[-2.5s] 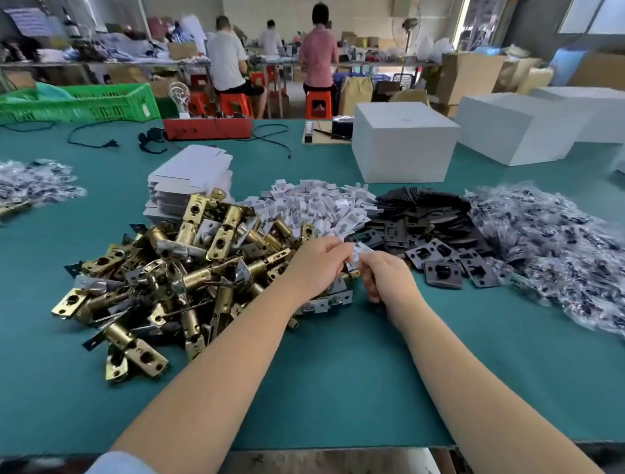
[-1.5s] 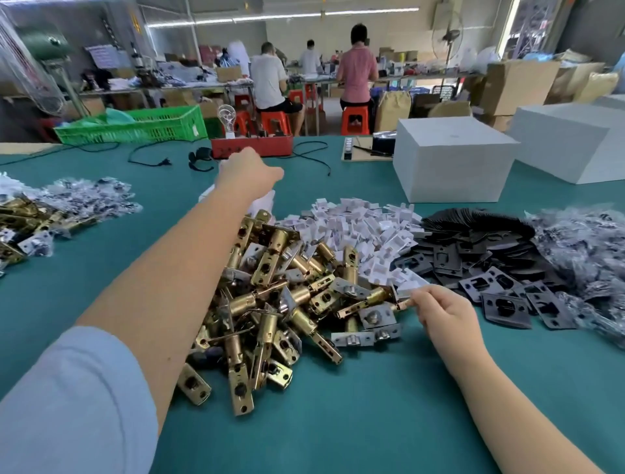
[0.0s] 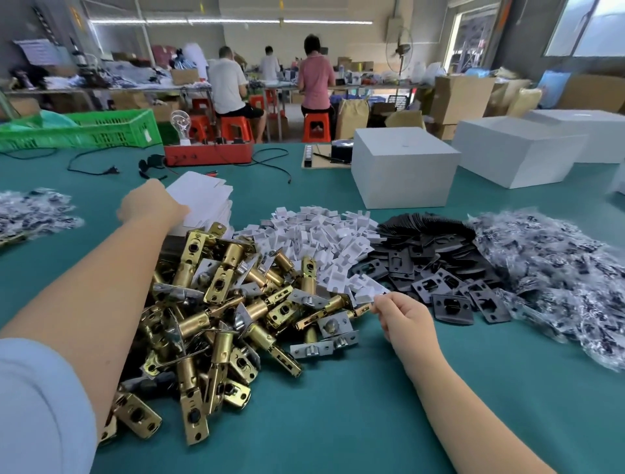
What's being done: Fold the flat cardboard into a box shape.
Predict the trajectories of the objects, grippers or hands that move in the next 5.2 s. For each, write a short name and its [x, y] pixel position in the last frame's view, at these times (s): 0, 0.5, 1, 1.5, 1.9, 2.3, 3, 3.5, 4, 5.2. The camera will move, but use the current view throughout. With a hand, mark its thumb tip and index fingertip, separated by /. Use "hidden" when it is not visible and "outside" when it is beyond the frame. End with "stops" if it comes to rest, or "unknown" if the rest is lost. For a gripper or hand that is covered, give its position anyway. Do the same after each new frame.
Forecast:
white cardboard folding box: [193, 196] [196, 194] [240, 185] [410, 367] [414, 377] [448, 371] [385, 320] [382, 283] [387, 269] [423, 300]
left hand: [182, 208]/[158, 202] [186, 207]/[155, 193] [220, 188]/[225, 166] [354, 311]/[372, 310] [375, 323]/[385, 313] [417, 283]/[394, 276] [364, 262]/[367, 258] [357, 246]/[364, 246] [353, 238]/[330, 220] [423, 245]/[405, 259]
right hand: [377, 300]/[376, 319] [376, 299]/[379, 318] [384, 295]/[375, 311] [400, 318]/[390, 306] [405, 320]/[393, 312] [418, 290]/[388, 289] [375, 276]/[377, 270] [374, 258]/[378, 251] [399, 251]/[379, 246] [421, 279]/[376, 272]

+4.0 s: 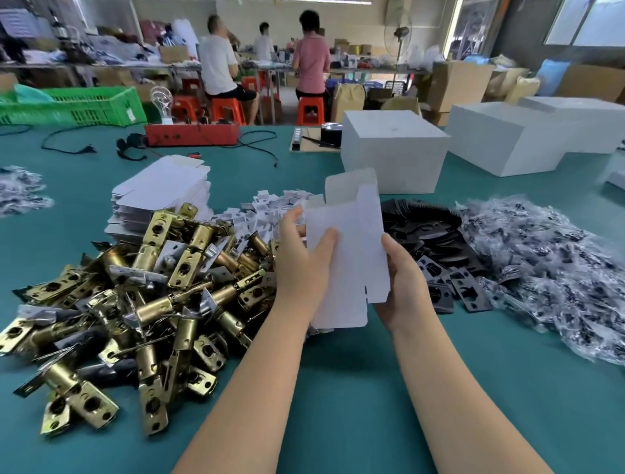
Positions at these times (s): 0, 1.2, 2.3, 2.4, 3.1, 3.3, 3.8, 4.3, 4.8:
white cardboard folding box: [348, 252] [379, 286] [356, 258] [358, 257] [368, 248] [366, 256] [365, 268] [376, 257] [379, 244]
left hand: [330, 222]/[306, 203] [400, 230]/[382, 245] [335, 218]/[336, 245] [337, 220]/[336, 243] [351, 216]/[363, 239] [353, 228]/[354, 239] [335, 221]/[326, 262] [355, 245]/[325, 281] [351, 236]/[348, 246]
right hand: [377, 236]/[356, 231] [391, 265]/[349, 258] [369, 238]/[356, 236] [367, 241]/[360, 231] [374, 231]/[369, 247] [379, 240]/[369, 242] [377, 239]/[368, 253] [393, 232]/[380, 244] [404, 228]/[393, 253]

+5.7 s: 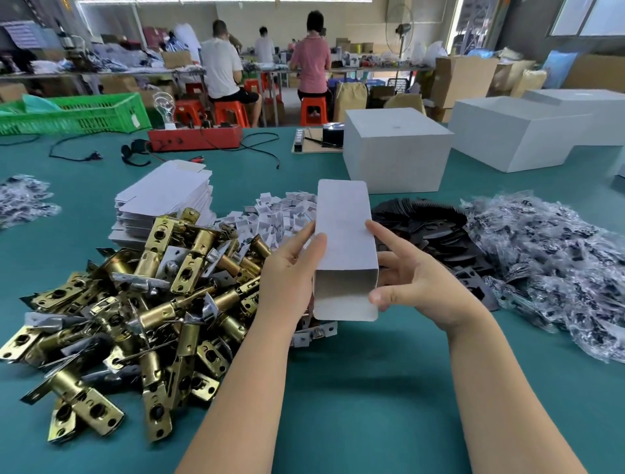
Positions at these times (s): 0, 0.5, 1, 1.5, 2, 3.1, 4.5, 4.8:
white cardboard folding box: [346, 246] [367, 238] [357, 246] [382, 237] [390, 253] [376, 252] [396, 247] [387, 243]
left hand: [324, 233]/[326, 217] [362, 274]/[344, 219] [340, 245]/[338, 218] [343, 251]/[335, 218] [329, 252]/[329, 219] [346, 273]/[335, 247] [361, 280]/[356, 257] [364, 294]/[363, 272]
right hand: [367, 300]/[364, 222] [376, 264]/[382, 216] [377, 256]/[372, 232] [381, 255]/[395, 229] [361, 283]/[386, 250] [365, 285]/[387, 249] [370, 285]/[398, 257] [368, 292]/[388, 253]

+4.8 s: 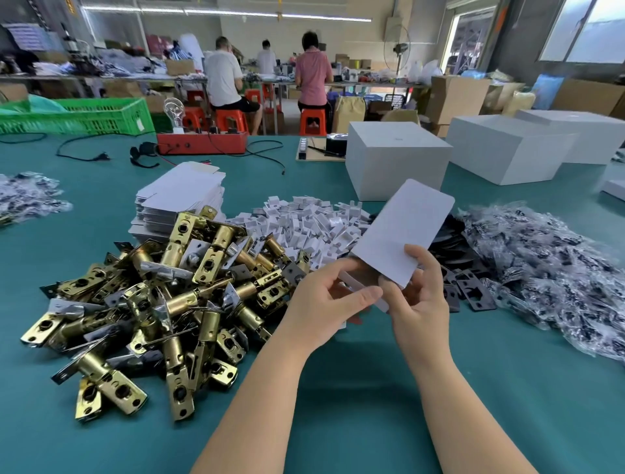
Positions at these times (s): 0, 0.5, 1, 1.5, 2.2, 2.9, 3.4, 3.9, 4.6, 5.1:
white cardboard folding box: [398, 239] [396, 240] [392, 240] [381, 242] [375, 246] [398, 244] [391, 245] [386, 248] [372, 244] [373, 248]
left hand: [376, 286]/[375, 266] [360, 269]/[343, 225] [347, 273]/[339, 230] [315, 247]/[325, 232] [316, 265]/[319, 228] [357, 263]/[349, 225] [345, 254]/[344, 230] [360, 262]/[344, 235] [359, 266]/[344, 232] [364, 271]/[348, 233]
right hand: [381, 283]/[399, 248] [370, 283]/[392, 246] [374, 284]/[393, 249] [330, 295]/[356, 264] [326, 307]/[348, 266] [372, 290]/[389, 259] [357, 288]/[378, 260] [348, 289]/[378, 255] [381, 281]/[383, 242] [383, 280]/[381, 247]

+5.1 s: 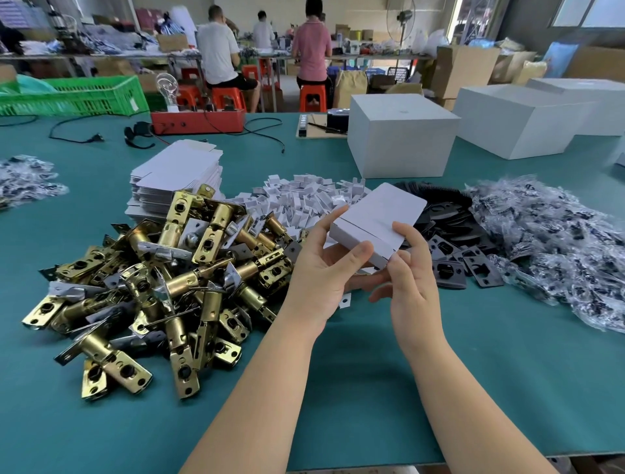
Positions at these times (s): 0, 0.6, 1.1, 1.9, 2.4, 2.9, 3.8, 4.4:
left hand: [370, 248]/[352, 209] [372, 250]/[353, 212] [373, 258]/[359, 212] [357, 241]/[349, 213] [342, 230]/[355, 218] [336, 230]/[348, 217] [360, 231]/[359, 232] [368, 241]/[358, 222]
right hand: [389, 256]/[387, 223] [395, 255]/[390, 222] [386, 265]/[393, 231] [372, 259]/[385, 226] [370, 262]/[386, 233] [363, 263]/[378, 232] [359, 261]/[382, 232] [386, 261]/[389, 229]

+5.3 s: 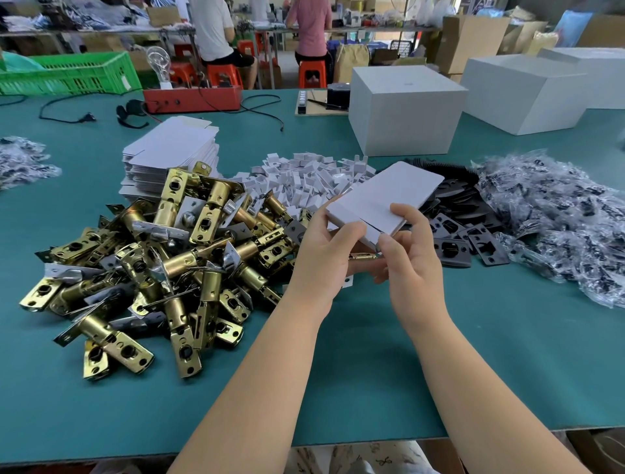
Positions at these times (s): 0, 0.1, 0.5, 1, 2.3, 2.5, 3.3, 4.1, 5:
white cardboard folding box: [383, 203] [384, 202] [383, 203] [430, 267] [373, 291] [371, 293] [369, 252] [343, 242] [332, 247]
left hand: [361, 231]/[359, 204] [360, 227]/[359, 206] [362, 224]/[361, 204] [383, 225]/[395, 192] [356, 208]/[376, 206] [360, 217]/[367, 209] [411, 278]/[362, 205] [330, 263]/[328, 237] [328, 258]/[314, 237]
right hand: [380, 240]/[385, 207] [379, 238]/[387, 206] [368, 238]/[385, 205] [400, 231]/[387, 192] [402, 222]/[393, 218] [396, 218]/[390, 223] [392, 227]/[375, 196] [408, 220]/[396, 198] [380, 229]/[373, 209]

